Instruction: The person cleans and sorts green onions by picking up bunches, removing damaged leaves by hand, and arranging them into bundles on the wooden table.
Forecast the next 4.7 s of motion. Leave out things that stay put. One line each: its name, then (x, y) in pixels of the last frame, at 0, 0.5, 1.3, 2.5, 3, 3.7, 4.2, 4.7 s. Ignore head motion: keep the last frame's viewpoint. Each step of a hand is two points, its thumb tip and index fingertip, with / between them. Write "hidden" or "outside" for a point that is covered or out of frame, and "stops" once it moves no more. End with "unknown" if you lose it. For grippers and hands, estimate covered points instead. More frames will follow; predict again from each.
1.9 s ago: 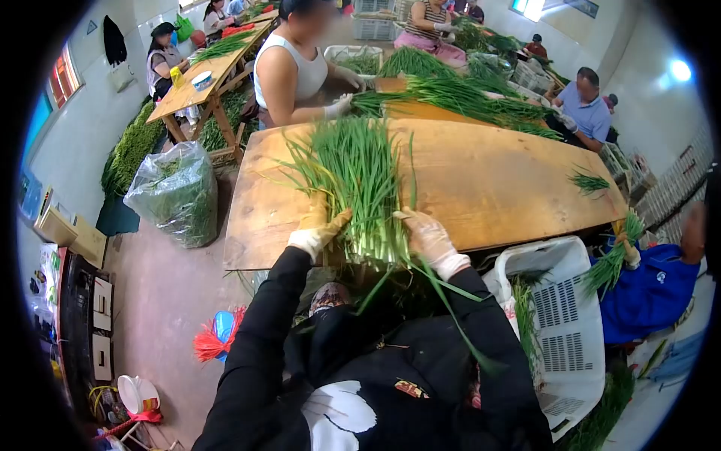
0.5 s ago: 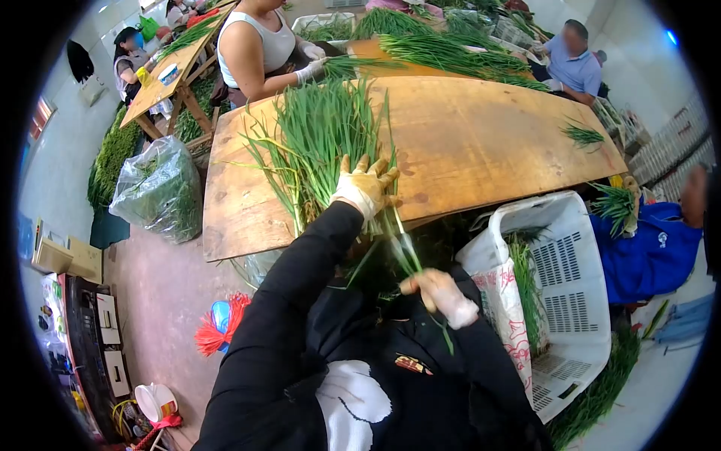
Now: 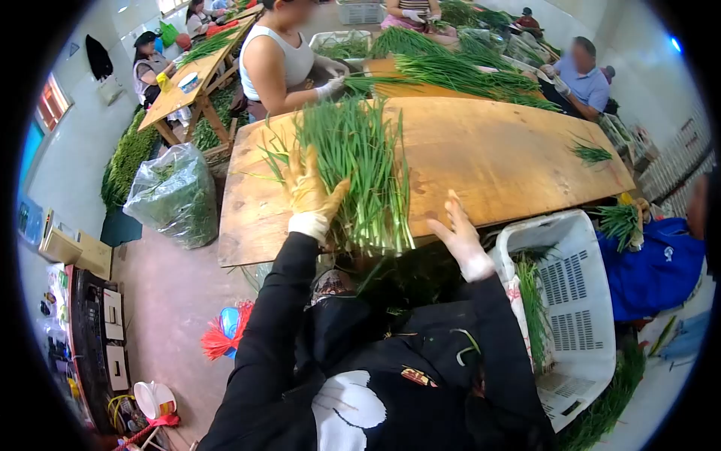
bunch of green onions: (366, 175) (367, 167) (375, 161) (475, 158) (435, 184) (486, 82) (446, 95) (427, 88)
bunch of green onions with yellowed leaves: (327, 163) (315, 158) (315, 164) (325, 165) (348, 224) stops
left hand: (348, 186)/(315, 147) (336, 216)/(297, 172) (366, 215)/(334, 167) (335, 198)/(298, 158) (406, 155)/(382, 160) (513, 78)/(509, 67) (484, 95)/(470, 70) (449, 61)/(444, 59)
right hand: (427, 229)/(449, 196) (395, 204)/(417, 168) (386, 222)/(407, 170) (470, 197)/(493, 180) (500, 176)/(487, 184) (464, 98)/(466, 74) (427, 123)/(433, 101) (426, 199)/(437, 154)

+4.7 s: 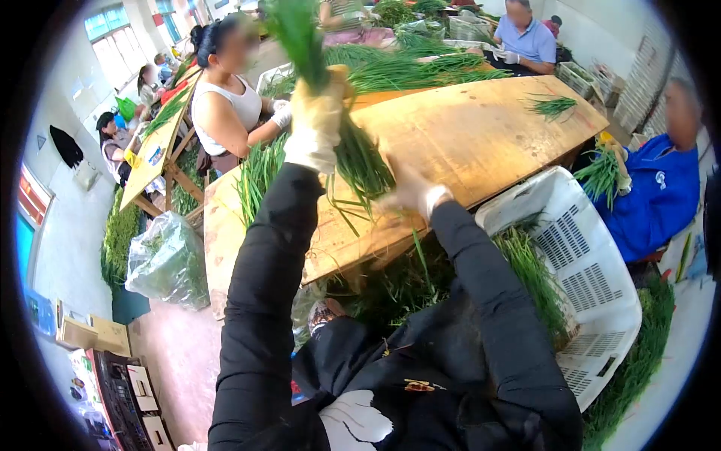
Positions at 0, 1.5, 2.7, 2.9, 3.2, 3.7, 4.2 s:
bunch of green onions: (329, 107) (295, 218) (262, 276) (245, 286) (260, 283) (276, 263) (268, 252)
left hand: (341, 72)/(338, 72) (152, 203)/(170, 195) (166, 257)/(177, 270) (146, 277)/(159, 286) (154, 270)/(164, 274) (177, 238)/(189, 241) (172, 238)/(182, 237)
right hand: (377, 209)/(378, 161) (470, 277)/(468, 278) (512, 318)/(509, 311) (489, 308)/(490, 300) (390, 336)/(377, 299) (403, 345)/(408, 320) (442, 315)/(439, 307)

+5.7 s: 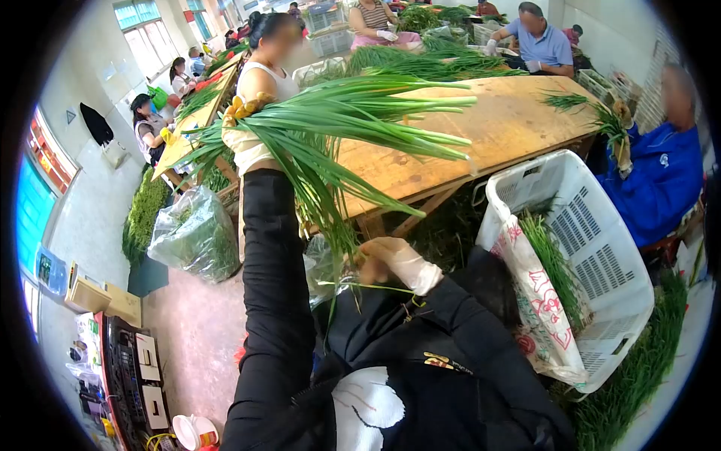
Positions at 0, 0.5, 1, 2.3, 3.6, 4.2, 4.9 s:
bunch of green onions: (327, 118) (327, 122) (313, 125) (295, 230) (302, 231) stops
left hand: (226, 111)/(234, 103) (235, 122)/(250, 104) (214, 116)/(225, 110) (204, 184)/(210, 196) (203, 204)/(207, 211) (213, 199)/(216, 214) (218, 184)/(221, 201)
right hand: (368, 248)/(360, 250) (362, 242)/(337, 255) (427, 283)/(432, 258) (494, 266)/(480, 266) (417, 287)/(385, 255) (488, 259)/(479, 276) (434, 248)/(430, 248)

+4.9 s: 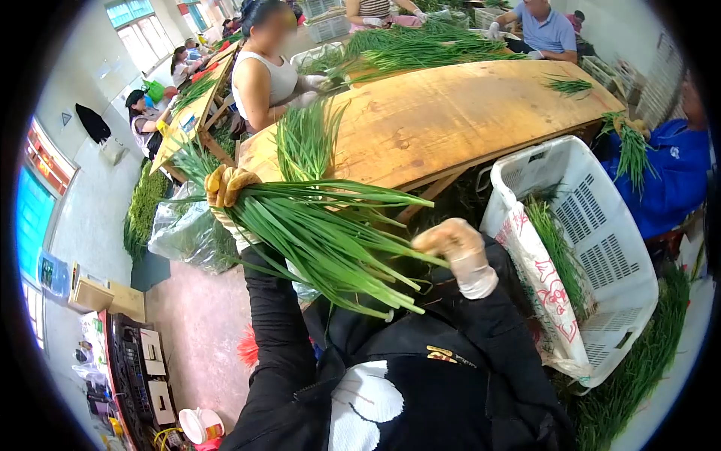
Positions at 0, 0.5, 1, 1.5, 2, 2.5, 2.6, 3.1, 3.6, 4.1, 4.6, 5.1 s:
bunch of green onions: (302, 223) (327, 166) (495, 127) (523, 191) (511, 204) (522, 207) (540, 204) (541, 203) (561, 204) (574, 243) (554, 219) (494, 114)
left hand: (208, 176)/(212, 193) (310, 120)/(331, 128) (518, 142)/(480, 111) (427, 254)/(426, 246) (454, 243)/(451, 229) (434, 238)/(430, 237) (405, 240)/(403, 241) (466, 246)/(466, 227) (436, 247)/(433, 244) (460, 273)/(455, 229) (405, 267)/(413, 248) (451, 212)/(453, 144)
right hand: (438, 238)/(433, 237) (453, 240)/(457, 235) (462, 213)/(472, 156) (569, 167)/(560, 151) (551, 180)/(544, 166) (534, 180)/(531, 171) (562, 181)/(559, 171) (573, 186)/(568, 179) (593, 189)/(590, 179) (606, 235)/(606, 216) (593, 188)/(587, 179) (457, 99)/(458, 81)

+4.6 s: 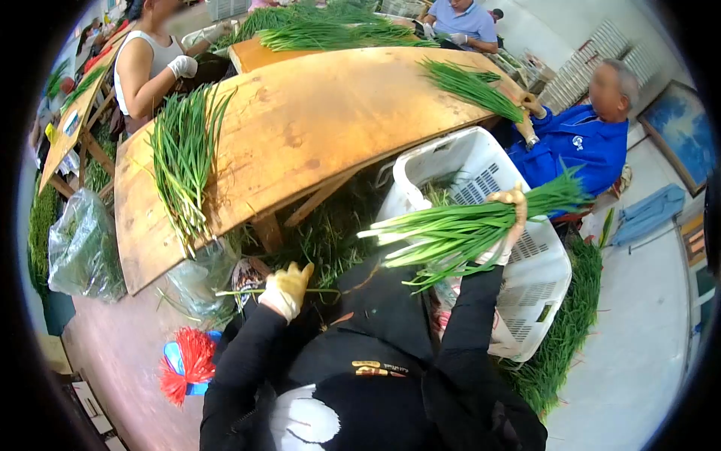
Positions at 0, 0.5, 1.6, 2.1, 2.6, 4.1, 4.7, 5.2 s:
bunch of green onions: (473, 223) (415, 113) (325, 103) (369, 144) (304, 124) (316, 117) stops
left hand: (310, 284)/(316, 262) (366, 232)/(365, 149) (203, 195)/(192, 161) unknown
right hand: (522, 198)/(515, 188) (389, 102)/(388, 76) (327, 100)/(326, 100) (392, 164)/(378, 162) (347, 60)/(359, 63) (363, 145)/(358, 146) (398, 134)/(401, 131) (374, 171)/(368, 174)

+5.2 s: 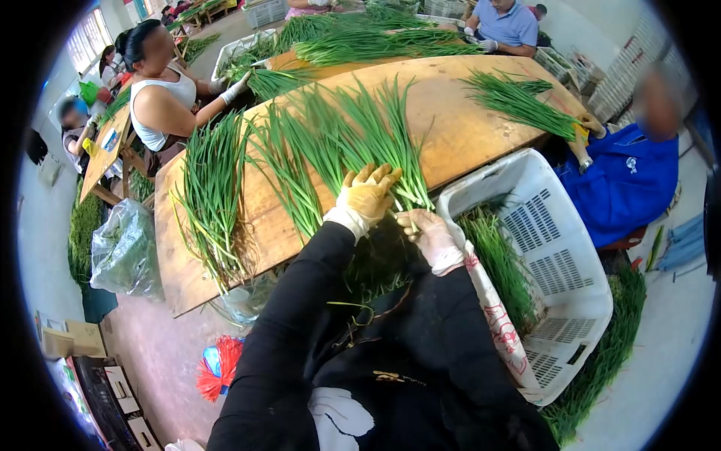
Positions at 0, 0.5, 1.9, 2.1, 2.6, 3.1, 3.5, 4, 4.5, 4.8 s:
bunch of green onions: (349, 152) (360, 154) (341, 166) (336, 168) (370, 148) (327, 150) stops
bunch of green onions with yellowed leaves: (213, 194) (213, 194) (213, 194) (213, 194) (213, 194) (213, 194) (208, 201) (173, 114) (202, 120) (189, 116)
left hand: (388, 200)/(397, 172) (389, 201)/(396, 172) (328, 211)/(302, 184) (307, 202)/(275, 173) (382, 190)/(352, 155) (160, 233)/(152, 234) (199, 201)/(208, 204) (184, 150)/(172, 114) (230, 180)/(219, 124) (221, 157)/(169, 76)
right hand: (411, 214)/(405, 216) (570, 242)/(572, 229) (419, 260)/(413, 251) (437, 202)/(443, 197) (418, 187)/(435, 168) (292, 175)/(296, 178) (193, 210)/(216, 199) (178, 204)/(182, 135) (166, 181)/(164, 124) (103, 100)/(122, 80)

